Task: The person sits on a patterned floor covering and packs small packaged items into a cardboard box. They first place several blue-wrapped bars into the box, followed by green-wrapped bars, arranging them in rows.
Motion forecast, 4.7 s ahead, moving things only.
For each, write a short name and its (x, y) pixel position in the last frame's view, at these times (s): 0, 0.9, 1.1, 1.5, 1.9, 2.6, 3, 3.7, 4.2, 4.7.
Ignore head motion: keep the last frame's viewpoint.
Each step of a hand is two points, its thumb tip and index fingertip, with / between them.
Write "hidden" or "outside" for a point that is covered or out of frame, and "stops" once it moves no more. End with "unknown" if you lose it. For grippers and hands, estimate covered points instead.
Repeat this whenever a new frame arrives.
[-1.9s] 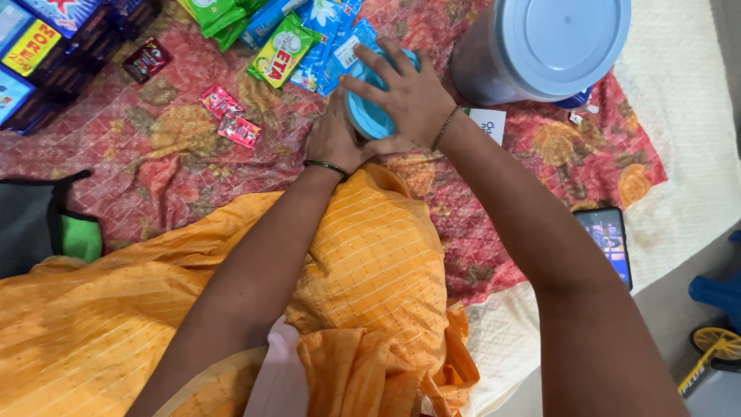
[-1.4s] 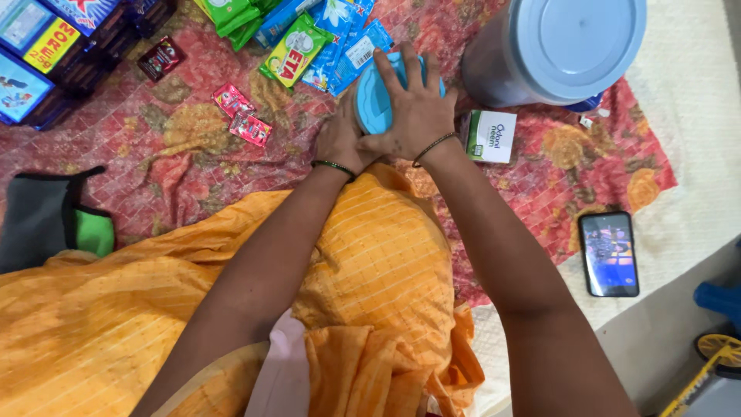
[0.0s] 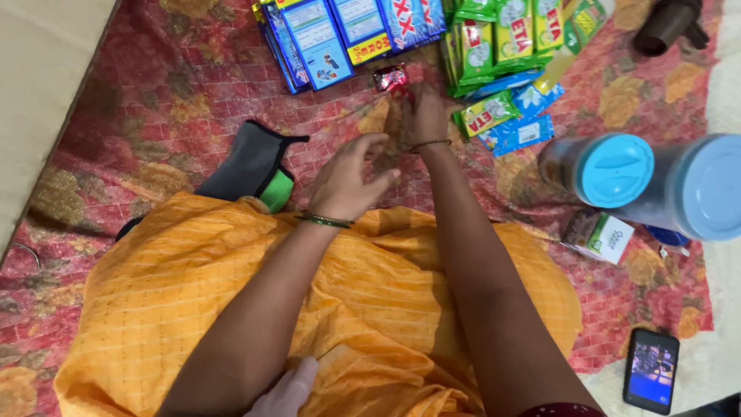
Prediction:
bright red sachets: hidden (372, 139) (365, 144) (358, 147) (353, 143) (366, 145) (359, 139) (373, 139) (394, 130) (387, 141)
dark red sachet: (391, 78) (422, 118) (430, 129) (420, 131) (395, 122) (365, 124) (350, 122) (363, 131) (362, 130) (361, 143)
left hand: (395, 175)/(382, 137) (375, 134)/(378, 135) (367, 134)/(373, 129) (361, 148)/(366, 136) (356, 146)/(355, 134) (365, 139)/(369, 124) (360, 133)/(364, 125) (367, 139)/(369, 130) (361, 135)/(363, 122) (368, 152)/(367, 131)
right hand: (405, 98)/(407, 91) (396, 149)/(393, 127) (442, 126)/(446, 110) (432, 131)/(432, 119) (407, 131)/(409, 122) (382, 135)/(383, 123) (411, 110)/(408, 96) (382, 129)/(385, 114) (403, 115)/(405, 104) (391, 132)/(382, 122)

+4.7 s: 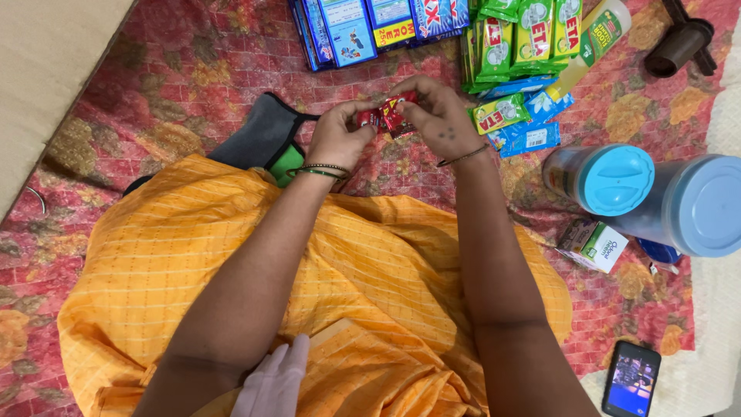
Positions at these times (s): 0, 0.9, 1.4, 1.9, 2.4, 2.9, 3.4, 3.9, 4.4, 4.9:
bright red sachets: (397, 115) (377, 108) (373, 118) (371, 120) (366, 114) (354, 111) (352, 109) (362, 111) (386, 119) (412, 128)
dark red sachet: (368, 119) (378, 122) (374, 125) (372, 127) (369, 125) hidden hidden hidden hidden (402, 128)
left hand: (375, 129)/(375, 109) (371, 110)/(378, 113) (368, 111)/(378, 111) (369, 113)/(377, 105) (373, 118)/(380, 117) (372, 119)/(376, 118) (366, 115)/(372, 120) (368, 122)/(376, 122) (386, 135)/(387, 144) (411, 137)/(413, 109)
right hand: (400, 109)/(392, 98) (380, 102)/(385, 75) (374, 156)/(370, 77) (372, 148)/(369, 89) (364, 150)/(363, 90) (362, 147)/(352, 92) (359, 148)/(353, 88) (373, 144)/(358, 90) (381, 125)/(377, 118) (426, 120)/(425, 112)

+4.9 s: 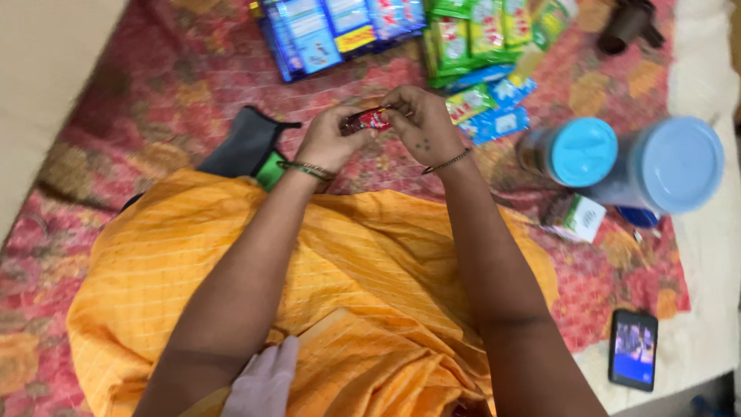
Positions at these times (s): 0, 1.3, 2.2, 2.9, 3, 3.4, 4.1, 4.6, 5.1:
bright red sachets: (367, 120) (611, 128) (601, 222) (601, 222) (601, 222) hidden hidden hidden hidden
dark red sachet: (357, 122) (613, 127) (617, 212) (617, 212) (617, 212) hidden hidden hidden hidden
cardboard box with green flaps: (41, 75) hidden outside outside outside (560, 262) (518, 165) (513, 182) (495, 155)
left hand: (376, 132)/(375, 107) (509, 166)/(504, 138) (38, 65)/outside outside outside (414, 306)/(445, 278) (443, 250)/(469, 220) (401, 175)/(392, 146) (450, 190)/(423, 151)
right hand: (388, 116)/(386, 108) (619, 131)/(630, 109) (398, 139)/(401, 118) (422, 155)/(426, 128) (482, 161)/(519, 114) outside (622, 165)/(663, 154) (591, 186)/(661, 159) (580, 148)/(657, 112)

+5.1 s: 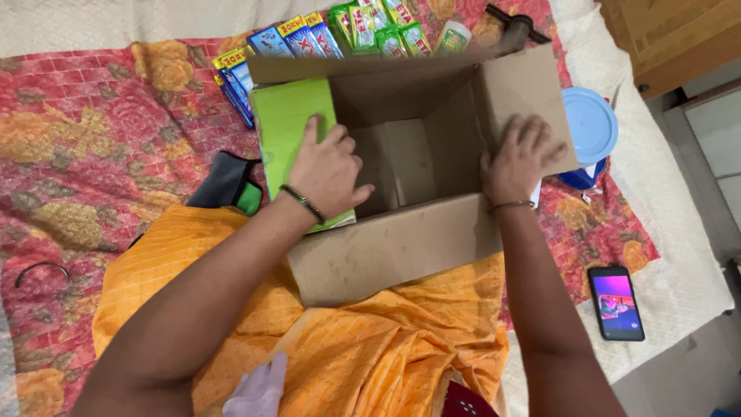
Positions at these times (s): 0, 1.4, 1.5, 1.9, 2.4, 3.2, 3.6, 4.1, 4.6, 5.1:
cardboard box with green flaps: (399, 162) (370, 177) (367, 173) (351, 185) (357, 168) (346, 172) (346, 172) (352, 170) (354, 183) (356, 164)
blue-wrapped XXX bar: (237, 72) (237, 72) (237, 72) (246, 82) (254, 92) outside (314, 123) (286, 193) (282, 188) (282, 188)
blue-wrapped XXX bar: (270, 44) (270, 44) (270, 44) (270, 44) (270, 44) (270, 44) (270, 44) (270, 44) (270, 44) (289, 76)
left hand: (370, 192)/(345, 170) (271, 188)/(257, 102) (277, 169)/(256, 85) (252, 19)/(223, 38) (263, 91)/(221, 71) (259, 51)/(262, 28) (286, 140)/(272, 70) (266, 135)/(268, 90) (279, 86)/(270, 86) (288, 93)/(282, 35)
right hand: (483, 154)/(519, 114) (396, 110)/(404, 81) (391, 104)/(402, 86) (356, 84)/(388, 97) (329, 81)/(344, 90) (361, 15)/(333, 23) (338, 130)/(316, 83) (294, 192)/(296, 187) (306, 143)/(299, 143) (294, 81)/(309, 74)

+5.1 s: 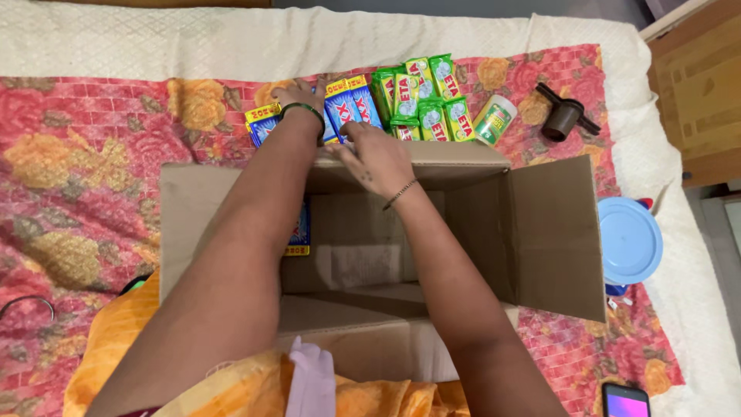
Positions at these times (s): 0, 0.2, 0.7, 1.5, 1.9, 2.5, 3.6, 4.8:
blue-wrapped XXX bar: (321, 125) (325, 127) (326, 93) (368, 232) (343, 225) (328, 233) (322, 227) (326, 236)
blue-wrapped XXX bar: (340, 108) (340, 108) (340, 108) (340, 108) (340, 108) (340, 108) (340, 108) (363, 90)
left hand: (318, 135)/(319, 76) (316, 129)/(318, 76) (313, 117)/(322, 92) (320, 208)/(326, 169) (330, 211)/(324, 164) (328, 209)/(323, 161) (314, 195)/(322, 156) (352, 116)/(347, 76)
right hand: (332, 149)/(348, 138) (328, 148)/(347, 132) (387, 90)/(381, 89) (384, 219)/(383, 210) (358, 237)/(356, 220) (335, 254)/(339, 230) (335, 246)/(339, 242) (380, 120)/(383, 114)

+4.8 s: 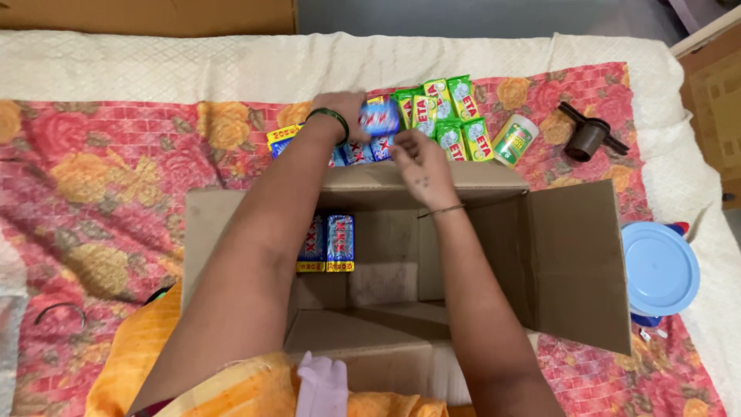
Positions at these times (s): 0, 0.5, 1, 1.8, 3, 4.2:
cardboard box with green flaps: (399, 266) (399, 266) (399, 266) (399, 266) (399, 266) (408, 254)
blue-wrapped XXX bar: (375, 118) (407, 179) (376, 244) (370, 230) (365, 237) (365, 237)
left hand: (364, 142)/(360, 105) (394, 187)/(378, 171) (360, 237)/(347, 216) (338, 226)/(334, 220) (369, 178)/(377, 171) (306, 156)/(337, 142)
right hand: (391, 148)/(394, 142) (420, 183)/(419, 153) (376, 243)/(376, 227) (352, 271)/(356, 238) (347, 240)/(345, 234) (337, 160)/(350, 150)

